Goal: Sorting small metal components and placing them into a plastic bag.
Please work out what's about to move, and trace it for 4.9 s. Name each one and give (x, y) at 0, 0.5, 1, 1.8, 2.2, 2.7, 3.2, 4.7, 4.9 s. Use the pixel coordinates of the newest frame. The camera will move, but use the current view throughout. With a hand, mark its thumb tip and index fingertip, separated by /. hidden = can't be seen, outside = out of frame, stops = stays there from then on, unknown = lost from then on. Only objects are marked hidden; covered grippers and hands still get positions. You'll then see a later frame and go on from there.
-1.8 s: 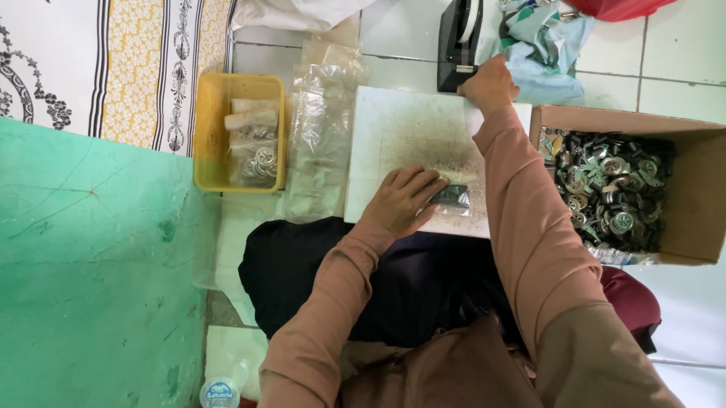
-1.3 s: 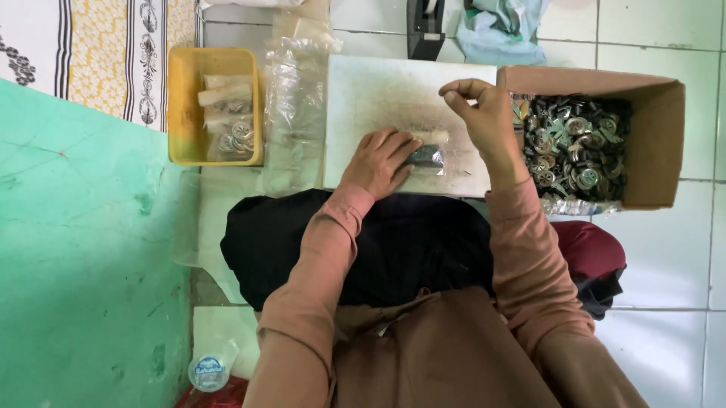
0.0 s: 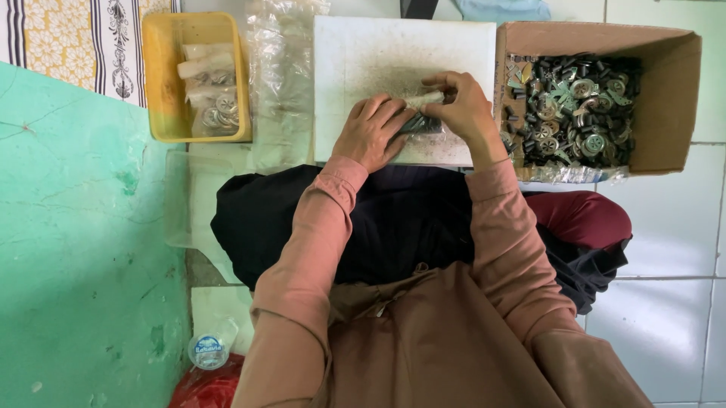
small clear bag of dark metal parts: (419, 118) (423, 121) (418, 124) (401, 131) (367, 158) (219, 132) (210, 111) stops
left hand: (406, 135)/(412, 109) (407, 133)/(413, 109) (403, 136)/(411, 113) (397, 144)/(370, 112) (360, 157)/(334, 132) (212, 134)/(178, 111) (199, 118)/(173, 94) (280, 122)/(261, 92) (279, 118)/(263, 92)
right hand: (422, 108)/(422, 82) (420, 100)/(419, 95) (421, 108)/(435, 100) (402, 140)/(418, 104) (370, 158)/(381, 144) (238, 141)/(236, 111) (230, 114)/(205, 83) (293, 60)/(275, 44) (279, 52)/(278, 55)

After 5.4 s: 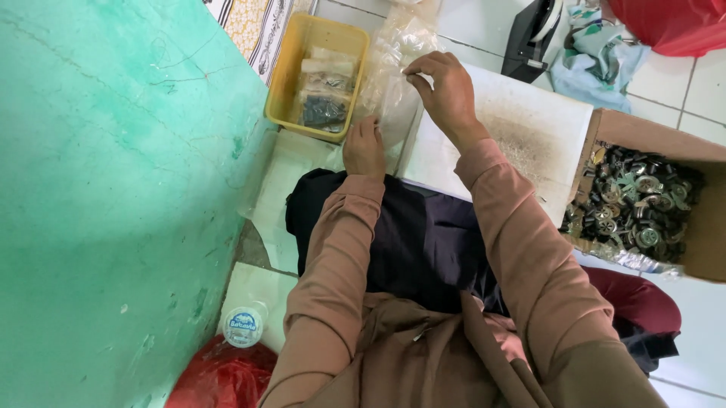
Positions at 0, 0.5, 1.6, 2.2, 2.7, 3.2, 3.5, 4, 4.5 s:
bunch of flat greenish metal plates: hidden hidden hidden hidden hidden (668, 157) (667, 157) (667, 157) (634, 156)
left hand: (376, 131)/(377, 121) (375, 133)/(370, 107) (648, 195)/(658, 180) (602, 189)/(620, 182) (614, 188)/(629, 185) (647, 174)/(661, 164) (640, 163)/(662, 151) (643, 163)/(663, 151) (637, 150)/(645, 137)
right hand: (409, 76)/(405, 74) (476, 128)/(477, 116) (647, 196)/(711, 184) (681, 200)/(696, 193) (639, 192)/(640, 193) (616, 187)/(618, 188) (583, 202)/(574, 193) (640, 186)/(646, 186) (669, 172)/(672, 173)

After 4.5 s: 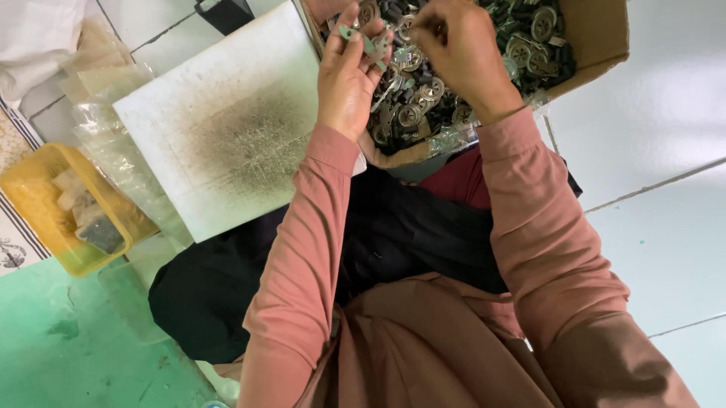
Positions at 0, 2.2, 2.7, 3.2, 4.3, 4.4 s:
bunch of flat greenish metal plates: (365, 44) (387, 60) (382, 50) (380, 56) stops
left hand: (358, 38)/(357, 12) (402, 65)/(382, 20) (387, 50)/(376, 13) stops
right hand: (412, 31)/(413, 32) (437, 30)/outside (449, 53)/(441, 46) (430, 102)/(430, 56) (447, 35)/outside (476, 49)/outside

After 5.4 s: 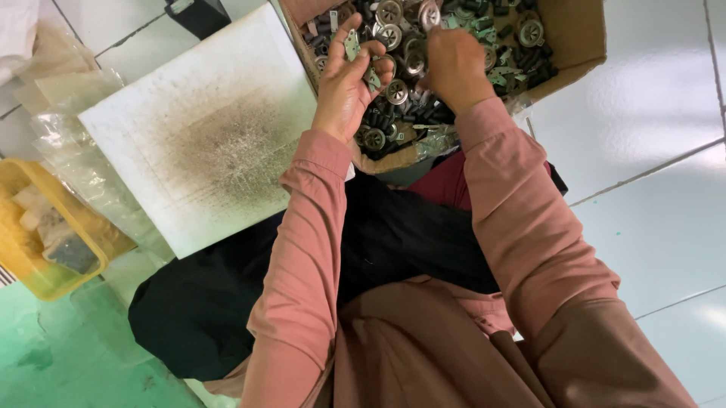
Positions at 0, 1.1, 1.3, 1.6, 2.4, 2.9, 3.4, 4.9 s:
bunch of flat greenish metal plates: (362, 60) (368, 62) (369, 57) (372, 57) (368, 58) (384, 59) (371, 62) (377, 66)
left hand: (367, 53)/(357, 19) (378, 59)/(369, 28) (381, 58)/(371, 24) (380, 57)/(374, 23) (379, 56)/(370, 21) (369, 44)/(375, 24) (378, 59)/(373, 27) (373, 54)/(369, 24)
right hand: (418, 86)/(439, 53) (445, 65)/(440, 30) (486, 48)/(490, 35) (442, 39)/(446, 14) (448, 81)/(463, 63) (425, 16)/(427, 5) (432, 44)/(445, 33) (416, 89)/(405, 77)

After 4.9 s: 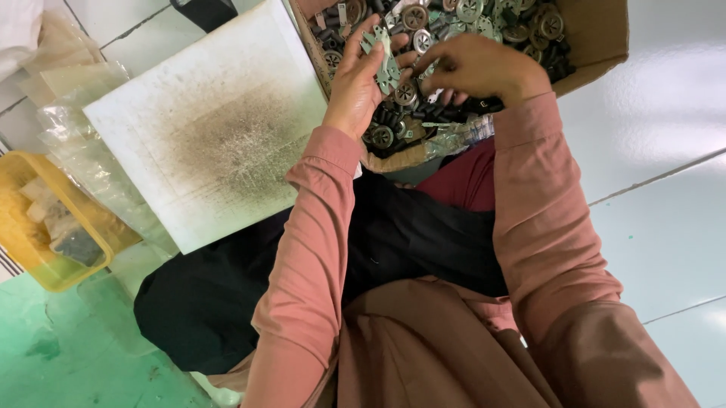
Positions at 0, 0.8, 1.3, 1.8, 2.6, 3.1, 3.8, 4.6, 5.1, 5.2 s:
right hand: (422, 84)/(411, 71) (469, 76)/(442, 64) (452, 75)/(418, 57) (493, 31)/(504, 19) (473, 32)/(492, 13) outside outside (472, 3)/outside outside (458, 4)/outside

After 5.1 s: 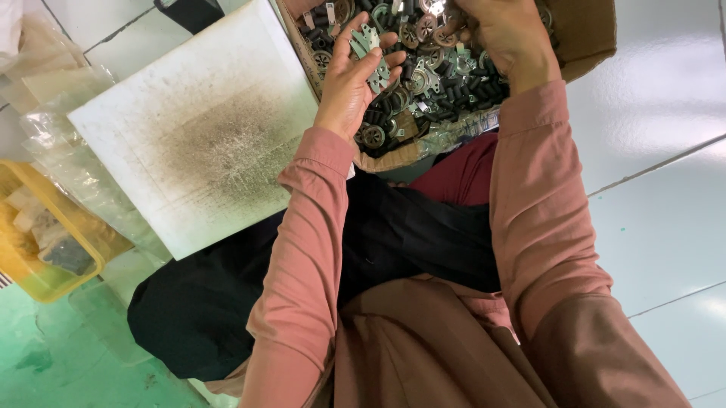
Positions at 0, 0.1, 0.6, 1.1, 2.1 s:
right hand: outside (444, 5)/outside (430, 73)/(432, 61) (411, 62)/(423, 60) (436, 90)/(444, 71)

